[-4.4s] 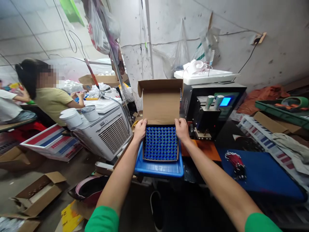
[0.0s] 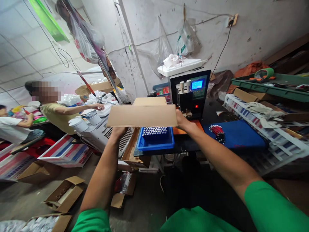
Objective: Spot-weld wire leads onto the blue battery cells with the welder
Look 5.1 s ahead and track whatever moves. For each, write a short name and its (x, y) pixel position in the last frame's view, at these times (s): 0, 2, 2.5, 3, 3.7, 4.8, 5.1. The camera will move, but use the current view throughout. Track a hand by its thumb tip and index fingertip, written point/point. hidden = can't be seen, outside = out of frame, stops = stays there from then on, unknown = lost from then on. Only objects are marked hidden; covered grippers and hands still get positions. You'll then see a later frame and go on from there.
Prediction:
cardboard box with hinged lid: (143, 115) (248, 87) (246, 87) (250, 89) stops
batch of blue battery cells: (155, 131) (155, 131) (155, 131) (155, 131) (155, 126) (157, 126) (156, 123)
right hand: (162, 116)/(162, 114) (264, 84)/(268, 81) (269, 86)/(298, 78) (249, 118)/(249, 113) (153, 130)/(158, 124) (165, 128)/(162, 123) (201, 156)/(195, 154)

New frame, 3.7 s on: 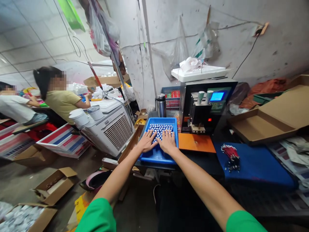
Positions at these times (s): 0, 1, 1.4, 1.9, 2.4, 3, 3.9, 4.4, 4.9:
left hand: (158, 142)/(156, 132) (156, 128)/(155, 124) (174, 151)/(171, 149) (180, 150)/(173, 147) (180, 149)/(174, 149) (179, 152)/(173, 153) (180, 157)/(174, 157) stops
right hand: (157, 137)/(164, 131) (173, 139)/(170, 133) (211, 182)/(204, 177) (247, 208)/(238, 202) (258, 205)/(248, 201) (277, 200)/(271, 202) (228, 150)/(228, 150) (232, 142)/(240, 145) (240, 139)/(241, 144)

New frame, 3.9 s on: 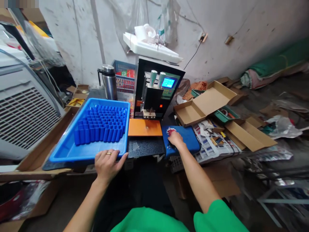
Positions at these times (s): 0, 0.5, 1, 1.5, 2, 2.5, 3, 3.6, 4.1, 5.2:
thin wire lead: hidden (175, 132) (176, 132) (159, 142) (155, 142) (155, 144) (152, 145) (154, 150) (154, 153) (153, 123)
left hand: (126, 153)/(119, 154) (125, 152)/(118, 153) (125, 151)/(118, 152) (157, 153)/(154, 147) (151, 151)/(148, 149) (153, 151)/(152, 151) (151, 150)/(148, 153) (131, 148)/(132, 145) (114, 145)/(119, 138) (150, 127)/(148, 126)
right hand: (170, 138)/(170, 138) (173, 131)/(178, 133) (178, 129)/(178, 132) (161, 137)/(158, 140) (157, 141)/(153, 144) (156, 142)/(153, 147) (152, 146)/(150, 147) (150, 152)/(149, 155) (151, 153)/(151, 157) (156, 121)/(154, 124)

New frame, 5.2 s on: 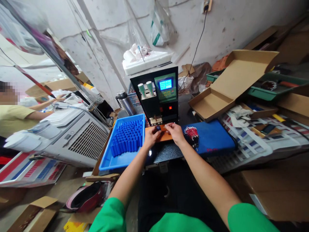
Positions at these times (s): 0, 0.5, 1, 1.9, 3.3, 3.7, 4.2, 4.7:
blue battery cell: (157, 129) (157, 129) (157, 129) (158, 129) (161, 131) (161, 133) (160, 133) (159, 132)
thin wire lead: (164, 126) (160, 126) (160, 126) (161, 127) (162, 135) (162, 137) (163, 134) (168, 135)
left hand: (162, 131)/(161, 129) (161, 130)/(162, 127) (161, 131)/(162, 128) (162, 131)/(162, 127) (162, 139)/(162, 140) (162, 137)/(162, 139) (161, 131)/(163, 127) (158, 131)/(157, 131)
right hand: (165, 124)/(166, 126) (160, 124)/(159, 126) (159, 124)/(159, 126) (160, 126)/(160, 128) (162, 126)/(163, 129) (162, 136)/(164, 138) (161, 134)/(164, 136) (168, 133)/(171, 136)

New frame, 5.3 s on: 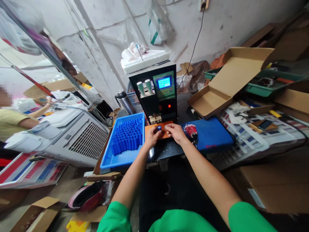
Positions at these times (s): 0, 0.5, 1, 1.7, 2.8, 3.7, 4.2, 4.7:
blue battery cell: (158, 129) (156, 126) (155, 127) (155, 127) (155, 127) (179, 114) (201, 110) (201, 110)
thin wire lead: (164, 129) (159, 124) (159, 125) (158, 125) (158, 125) hidden hidden hidden
right hand: (164, 126)/(166, 127) (159, 122)/(160, 125) unknown

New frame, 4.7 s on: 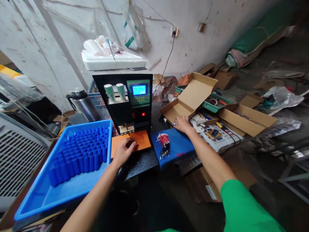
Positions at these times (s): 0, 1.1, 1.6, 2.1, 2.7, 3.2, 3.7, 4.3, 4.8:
thin wire lead: hidden hidden hidden hidden hidden (152, 149) (134, 167) (142, 173) (145, 165)
left hand: (136, 142)/(135, 139) (136, 142)/(135, 139) (136, 142)/(136, 140) (136, 143)/(135, 140) (139, 145)/(139, 143) (144, 156)/(144, 158) (133, 168)/(134, 172) (96, 175)/(101, 162) (114, 152)/(110, 148)
right hand: (175, 125)/(176, 120) (174, 125)/(173, 122) (176, 124)/(174, 118) (165, 138)/(164, 139) (168, 135)/(166, 136) (154, 148)/(152, 149) (132, 169)/(134, 168) (137, 174)/(139, 174) (143, 163)/(144, 165)

